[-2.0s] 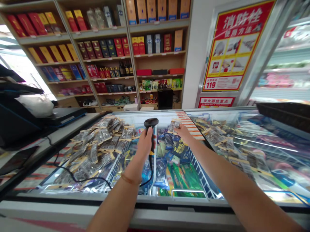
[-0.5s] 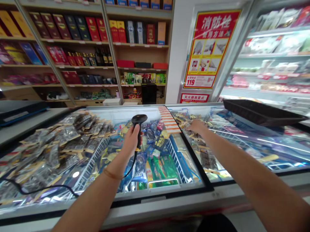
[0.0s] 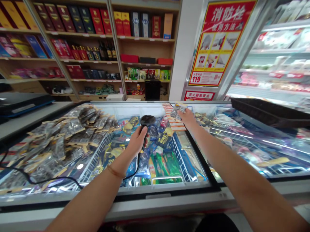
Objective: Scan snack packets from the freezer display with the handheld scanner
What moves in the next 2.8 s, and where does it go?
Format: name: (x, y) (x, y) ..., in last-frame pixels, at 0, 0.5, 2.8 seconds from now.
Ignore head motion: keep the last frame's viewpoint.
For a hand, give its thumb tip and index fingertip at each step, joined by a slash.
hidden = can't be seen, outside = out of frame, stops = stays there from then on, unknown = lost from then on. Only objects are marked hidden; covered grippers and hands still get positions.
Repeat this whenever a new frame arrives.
black handheld barcode scanner: (146, 126) (153, 129) (104, 116)
clear snack packet with tan edges: (177, 113) (161, 117) hidden
left hand: (149, 126)/(146, 132) (155, 131)/(152, 136) (105, 113)/(107, 121)
right hand: (176, 112)/(178, 111) (162, 115)/(163, 115) (160, 122)/(157, 122)

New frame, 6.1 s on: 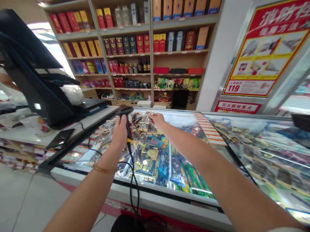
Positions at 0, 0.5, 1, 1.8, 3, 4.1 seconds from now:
black handheld barcode scanner: (125, 117) (145, 120) (193, 130) (188, 132) (198, 137) (118, 121)
clear snack packet with tan edges: hidden hidden (250, 151) (206, 124) (199, 126) (150, 118)
left hand: (127, 112)/(128, 120) (148, 116)/(148, 124) (197, 129)/(192, 135) (191, 133)/(186, 138) (202, 140)/(195, 144) (116, 116)/(120, 123)
right hand: (147, 115)/(152, 117) (165, 125)/(164, 123) (246, 153)/(259, 152) (202, 127)/(204, 126) (201, 122)/(199, 127) (150, 115)/(152, 117)

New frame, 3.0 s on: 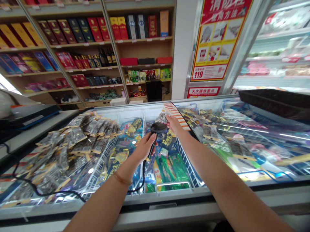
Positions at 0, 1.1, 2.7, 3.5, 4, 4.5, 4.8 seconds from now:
black handheld barcode scanner: (157, 131) (43, 134) (147, 129) (144, 128) (146, 128) (152, 132) (153, 133)
clear snack packet with tan edges: (164, 118) (106, 120) hidden hidden hidden hidden hidden
clear snack packet with tan edges: hidden hidden (202, 115) (161, 118) (158, 122) (161, 118) (161, 118)
left hand: (158, 134)/(156, 138) (36, 129)/(50, 137) (149, 129)/(147, 134) (146, 129)/(145, 134) (147, 130)/(146, 136) (153, 134)/(151, 139) (154, 135)/(152, 140)
right hand: (164, 113)/(164, 118) (105, 116)/(108, 118) (197, 115)/(201, 114) (161, 123)/(162, 113) (157, 121)/(159, 121) (161, 115)/(163, 119) (162, 115)/(163, 119)

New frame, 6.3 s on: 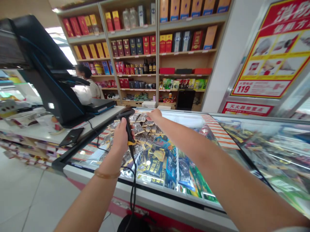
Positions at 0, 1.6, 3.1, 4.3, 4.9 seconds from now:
black handheld barcode scanner: (126, 119) (206, 138) (167, 121) (174, 127) (204, 134)
left hand: (126, 114)/(129, 123) (210, 141)/(202, 146) (169, 116)/(167, 125) (177, 127)/(173, 132) (210, 135)/(201, 140)

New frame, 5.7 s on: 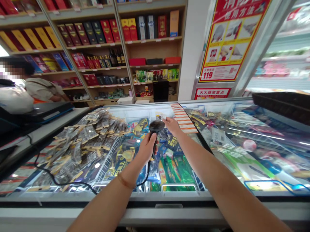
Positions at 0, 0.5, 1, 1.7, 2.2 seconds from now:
black handheld barcode scanner: (156, 130) (160, 132) (160, 133) (107, 124) (57, 134)
clear snack packet with tan edges: (161, 119) (165, 119) (163, 121) (159, 124) (111, 147)
left hand: (158, 133)/(156, 140) (162, 136)/(158, 142) (162, 136)/(159, 143) (103, 119)/(112, 128) (47, 129)/(63, 137)
right hand: (161, 120)/(162, 123) (166, 114)/(167, 118) unknown

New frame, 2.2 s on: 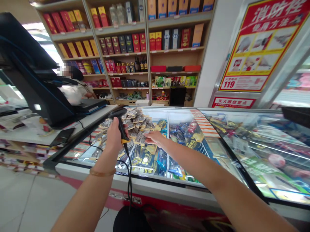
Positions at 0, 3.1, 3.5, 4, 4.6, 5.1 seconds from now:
black handheld barcode scanner: (120, 119) (270, 154) (218, 138) (220, 140) (220, 138) (223, 140)
clear snack packet with tan edges: hidden hidden (116, 151) (117, 155) (169, 134) (182, 124)
left hand: (116, 115)/(122, 122) (154, 156)/(149, 163) (115, 153)/(111, 151) (115, 163)/(111, 149) (172, 135)/(165, 133) (184, 127)/(181, 124)
right hand: (143, 135)/(147, 136) (251, 153)/(255, 162) (216, 139)/(217, 143) (216, 142)/(212, 140) (216, 140)/(217, 143) (216, 142)/(216, 144)

